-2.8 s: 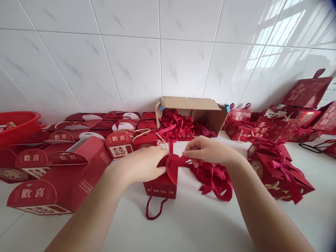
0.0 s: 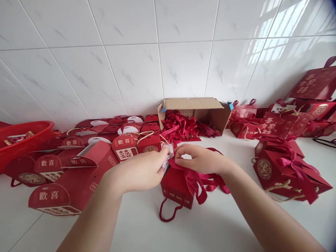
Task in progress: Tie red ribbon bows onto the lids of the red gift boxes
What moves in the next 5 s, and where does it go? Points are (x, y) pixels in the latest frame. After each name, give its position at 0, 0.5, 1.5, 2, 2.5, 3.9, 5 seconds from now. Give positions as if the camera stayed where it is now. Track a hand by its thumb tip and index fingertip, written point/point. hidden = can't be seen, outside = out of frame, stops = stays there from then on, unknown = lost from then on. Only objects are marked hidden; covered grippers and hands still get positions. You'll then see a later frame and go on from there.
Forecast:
red satin ribbon: (192, 176) (192, 179) (193, 181) (193, 182) (189, 179) (186, 177) (184, 177)
left hand: (163, 167)/(165, 164) (164, 168)/(165, 166) (166, 161)/(158, 170) (162, 162)/(157, 170) (161, 161)/(154, 169) (162, 160)/(151, 170) (163, 158)/(155, 168)
right hand: (176, 162)/(178, 167) (177, 166)/(179, 171) (176, 164)/(179, 171) (170, 165)/(173, 169) (169, 161)/(172, 165) (174, 161)/(178, 165) (168, 159)/(171, 166)

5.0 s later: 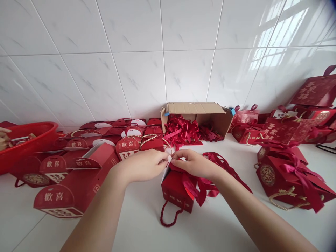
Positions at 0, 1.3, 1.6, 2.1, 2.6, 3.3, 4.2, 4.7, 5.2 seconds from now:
red gift box with dark red cord handle: (178, 188) (179, 202) (184, 213) (184, 212) (197, 229) (198, 223) (197, 220) (197, 220) (194, 238)
red satin ribbon: (188, 181) (185, 183) (186, 190) (187, 194) (194, 205) (198, 202) (193, 202) (198, 202) (192, 217)
right hand: (172, 163)/(174, 169) (191, 183)/(197, 179) (202, 192)/(220, 197) (223, 199)/(234, 204) (230, 194)/(240, 203) (239, 197)/(248, 202) outside/(213, 215) (250, 190)/(242, 178) (275, 174)/(268, 175)

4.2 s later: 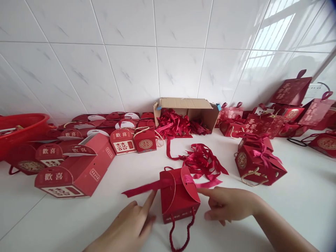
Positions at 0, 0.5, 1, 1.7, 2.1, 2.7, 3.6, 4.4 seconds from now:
red gift box with dark red cord handle: (179, 194) (179, 194) (173, 201) (172, 204) (171, 207) (171, 215) (173, 206) (173, 206)
red satin ribbon: (177, 182) (178, 178) (170, 184) (171, 188) (168, 190) (168, 196) (167, 155) (187, 178)
left hand: (151, 218)/(156, 193) (128, 182)/(130, 182) (101, 166)/(101, 167) (101, 163)/(103, 165) (101, 148)/(107, 143) (150, 115)/(160, 112) (165, 134)/(165, 128) (132, 141)/(125, 113)
right hand: (210, 221)/(194, 191) (218, 167)/(214, 159) (231, 150)/(229, 153) (230, 144)/(222, 142) (228, 138)/(221, 135) (194, 115)/(187, 131) (189, 148)/(168, 153) (220, 147)/(211, 150)

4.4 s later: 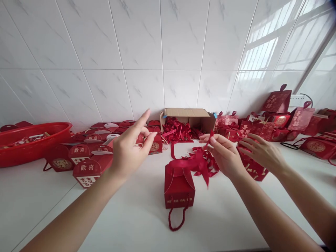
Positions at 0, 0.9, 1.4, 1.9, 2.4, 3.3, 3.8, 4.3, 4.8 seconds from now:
red satin ribbon: (189, 162) (192, 155) (186, 154) (179, 161) (177, 168) stops
left hand: (153, 134)/(151, 117) (189, 160)/(188, 160) (174, 155)/(180, 150) (168, 154)/(174, 149) (162, 164)/(163, 150) (142, 175)/(139, 174) (156, 198)/(164, 185) (166, 182)/(172, 171) (148, 165)/(151, 161)
right hand: (210, 138)/(204, 141) (207, 131)/(203, 135) (208, 136)/(204, 140) (183, 173)/(180, 153) (197, 158)/(202, 155) (218, 168)/(221, 157) (202, 198)/(192, 177) (207, 163)/(207, 163) (202, 166)/(201, 166)

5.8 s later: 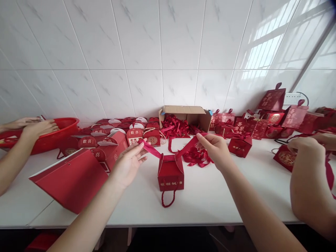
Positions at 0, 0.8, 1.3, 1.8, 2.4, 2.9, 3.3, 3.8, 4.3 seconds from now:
red satin ribbon: (170, 156) (168, 156) (167, 153) (166, 138) (167, 128) (165, 134) (170, 135) (174, 163) (173, 162)
left hand: (146, 143)/(143, 143) (154, 123)/(155, 120) (157, 119)/(160, 121) (162, 122)/(163, 121) (171, 122)/(171, 128) (164, 124)/(169, 122) (157, 126)/(152, 107) (139, 159)/(141, 153) (170, 164)/(169, 152)
right hand: (197, 134)/(198, 146) (187, 118)/(187, 125) (183, 114)/(180, 118) (175, 115)/(171, 117) (169, 123)/(164, 123) (175, 130)/(167, 133) (198, 132)/(194, 137) (218, 165)/(220, 174) (188, 158)/(186, 146)

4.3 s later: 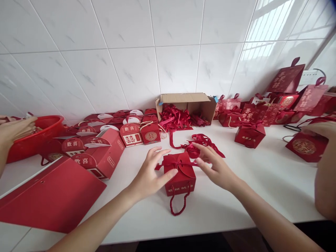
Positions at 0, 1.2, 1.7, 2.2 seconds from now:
left hand: (175, 167)/(172, 152) (167, 164)/(161, 153) (169, 165)/(163, 161) (170, 167)/(171, 168)
right hand: (197, 158)/(193, 143) (186, 163)/(186, 151) (185, 164)/(185, 152) (185, 167)/(192, 171)

